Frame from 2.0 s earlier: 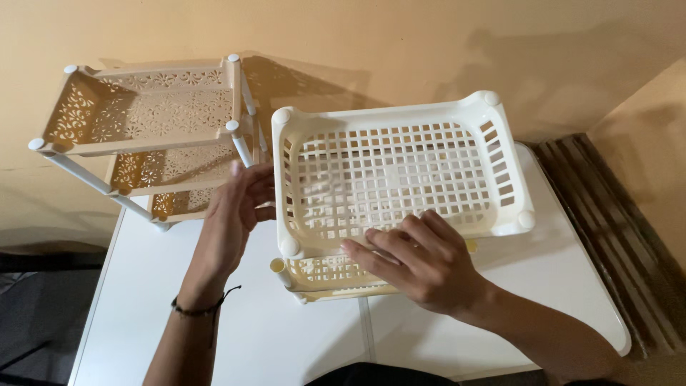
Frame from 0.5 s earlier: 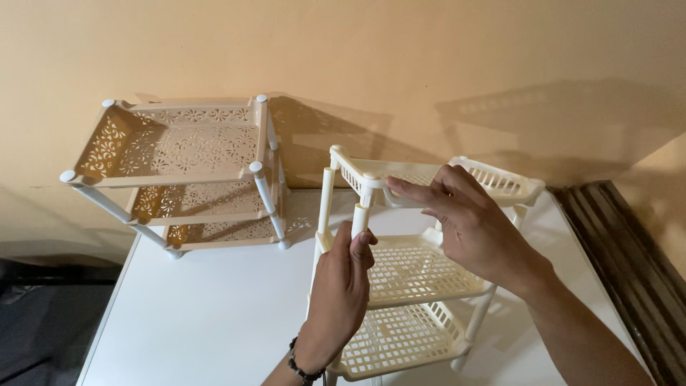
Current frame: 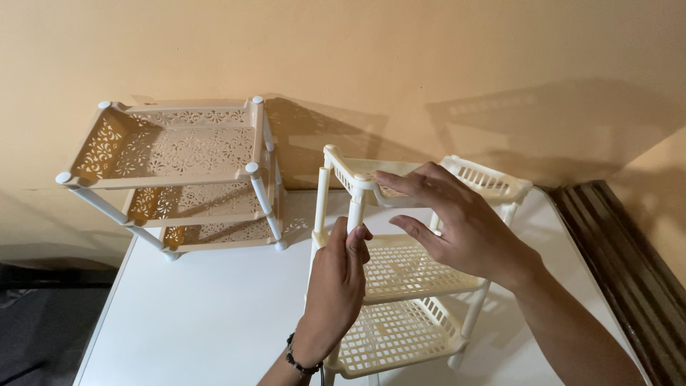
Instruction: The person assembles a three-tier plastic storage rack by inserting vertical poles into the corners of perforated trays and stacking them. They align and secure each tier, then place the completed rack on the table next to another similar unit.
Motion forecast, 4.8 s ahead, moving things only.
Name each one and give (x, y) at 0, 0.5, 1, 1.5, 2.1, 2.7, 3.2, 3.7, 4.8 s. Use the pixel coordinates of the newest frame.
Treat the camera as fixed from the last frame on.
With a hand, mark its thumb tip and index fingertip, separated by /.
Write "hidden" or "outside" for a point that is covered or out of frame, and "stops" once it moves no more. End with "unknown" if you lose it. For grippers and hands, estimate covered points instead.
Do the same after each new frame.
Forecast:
cream three-tier plastic rack: (407, 268) (408, 269) (407, 269) (404, 268) (407, 271) (411, 261) (402, 264) (403, 267) (394, 261)
left hand: (357, 230)/(365, 240) (355, 227)/(361, 235) (353, 227)/(358, 231) (353, 227)/(359, 230) (353, 228)/(357, 232) (346, 202)/(363, 241) (342, 167)/(328, 222) (338, 171)/(326, 224) (317, 197)/(332, 207)
right hand: (395, 227)/(376, 178) (376, 202)/(354, 165) (373, 205)/(349, 168) (378, 204)/(352, 169) (378, 210)/(351, 175) (378, 209)/(355, 168) (366, 212)/(369, 190) (362, 217)/(361, 193) (422, 242)/(432, 233)

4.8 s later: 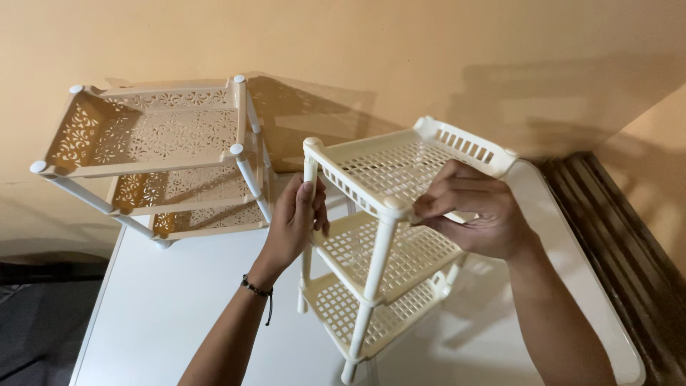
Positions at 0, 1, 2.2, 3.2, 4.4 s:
cream three-tier plastic rack: (386, 244) (398, 229) (391, 232) (395, 232) (388, 229)
left hand: (308, 184)/(323, 194) (385, 213)/(395, 231) (369, 165)/(348, 221) (379, 175)/(361, 224) (310, 163)/(309, 220)
right hand: (413, 225)/(423, 216) (428, 198)/(427, 155) (391, 191)/(393, 175) (409, 208)/(418, 184) (467, 158)/(467, 217)

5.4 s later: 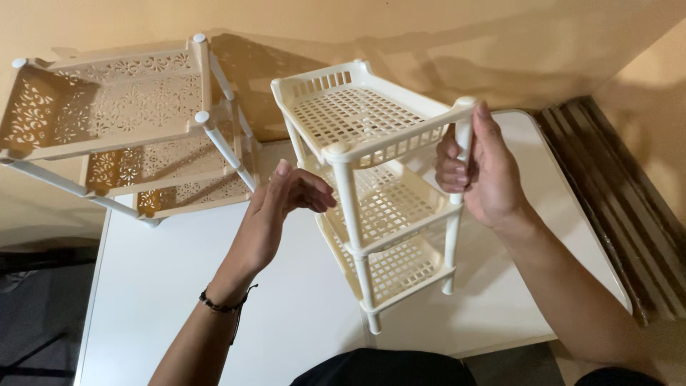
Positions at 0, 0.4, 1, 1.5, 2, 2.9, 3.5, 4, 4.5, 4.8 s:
cream three-tier plastic rack: (381, 204) (385, 186) (383, 177) (384, 175) (378, 188) (384, 206) (378, 219) (386, 228) stops
left hand: (281, 162)/(329, 197) (370, 269)/(346, 194) (367, 222)/(339, 175) (369, 235)/(363, 224) (320, 229)/(328, 226) (300, 198)/(311, 190) (339, 232)/(343, 223) (337, 210)/(367, 225) (344, 200)/(365, 229) (305, 163)/(340, 237)
right hand: (488, 106)/(460, 155) (493, 90)/(465, 137) (370, 195)/(350, 175) (384, 185)/(351, 181) (405, 200)/(394, 209) (473, 209)/(472, 205) (524, 159)/(535, 155) (363, 191)/(342, 149) (365, 190)/(344, 152) (362, 195)/(346, 163)

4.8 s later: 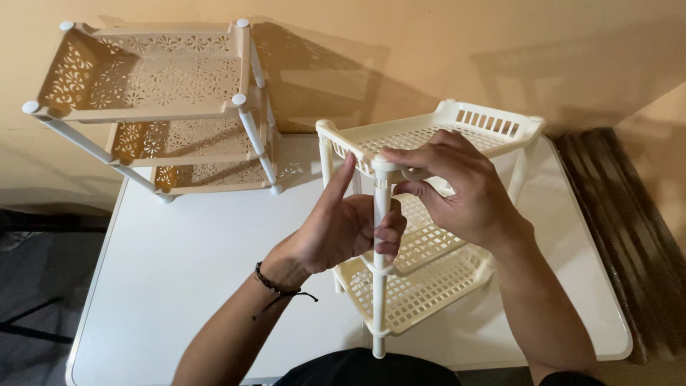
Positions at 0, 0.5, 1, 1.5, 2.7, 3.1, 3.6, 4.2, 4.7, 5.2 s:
cream three-tier plastic rack: (423, 223) (420, 227) (420, 228) (420, 230) (423, 223) (430, 221) (420, 198) (408, 185) (414, 176) (411, 178)
left hand: (347, 151)/(374, 226) (365, 142)/(366, 209) (359, 144)/(359, 207) (359, 147)/(360, 211) (346, 159)/(350, 215) (356, 172)/(383, 238) (338, 196)/(377, 207) (373, 171)/(395, 242) (384, 158)/(398, 230) (383, 155)/(397, 218)
right hand: (396, 188)/(388, 155) (395, 191)/(391, 159) (388, 188)/(375, 158) (391, 187)/(379, 161) (385, 194)/(372, 171) (405, 199)/(393, 178) (524, 189)/(552, 161) (542, 188)/(552, 180) (456, 175)/(389, 200) (442, 163)/(387, 204)

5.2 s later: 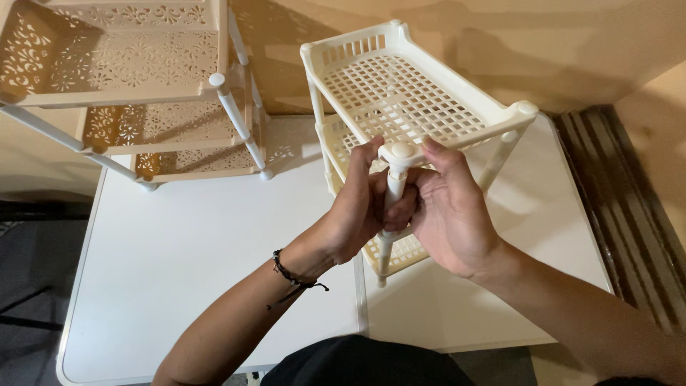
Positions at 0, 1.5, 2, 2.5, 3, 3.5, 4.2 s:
cream three-tier plastic rack: (402, 161) (391, 149) (386, 156) stops
left hand: (371, 136)/(387, 204) (362, 145)/(376, 199) (317, 158)/(337, 204) (327, 172)/(345, 208) (268, 158)/(308, 170) (321, 47)/(351, 57) (314, 101)/(321, 93)
right hand: (435, 143)/(377, 188) (425, 146)/(372, 168) (478, 188)/(469, 213) (481, 169)/(432, 185) (519, 112)/(457, 125) (430, 32)/(393, 48) (465, 228)/(471, 179)

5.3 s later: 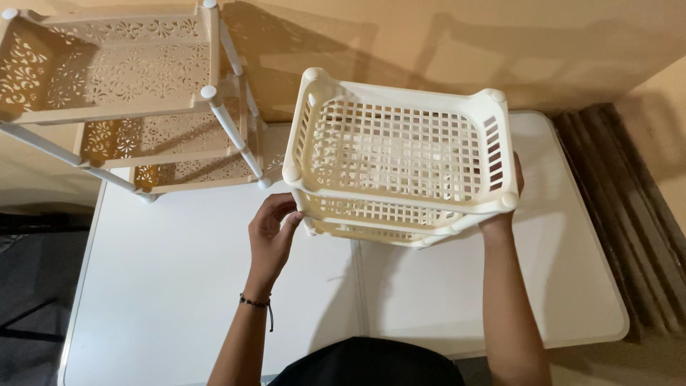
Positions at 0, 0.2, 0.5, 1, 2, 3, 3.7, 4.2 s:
cream three-tier plastic rack: (391, 177) (391, 177) (394, 183) (377, 172) (426, 138) (425, 118) (444, 118) (444, 118)
left hand: (303, 212)/(300, 199) (301, 226)/(292, 205) (313, 225)/(315, 217) (300, 217)/(303, 205) (344, 193)/(343, 183) (361, 167)/(359, 160) (332, 189)/(329, 182) (148, 218)/(142, 214)
right hand: (484, 155)/(486, 134) (463, 229)/(468, 204) (452, 233)/(452, 224) (453, 206)/(448, 195) (473, 183)/(476, 177) (474, 152)/(475, 145) (487, 175)/(500, 175) (308, 209)/(312, 186)

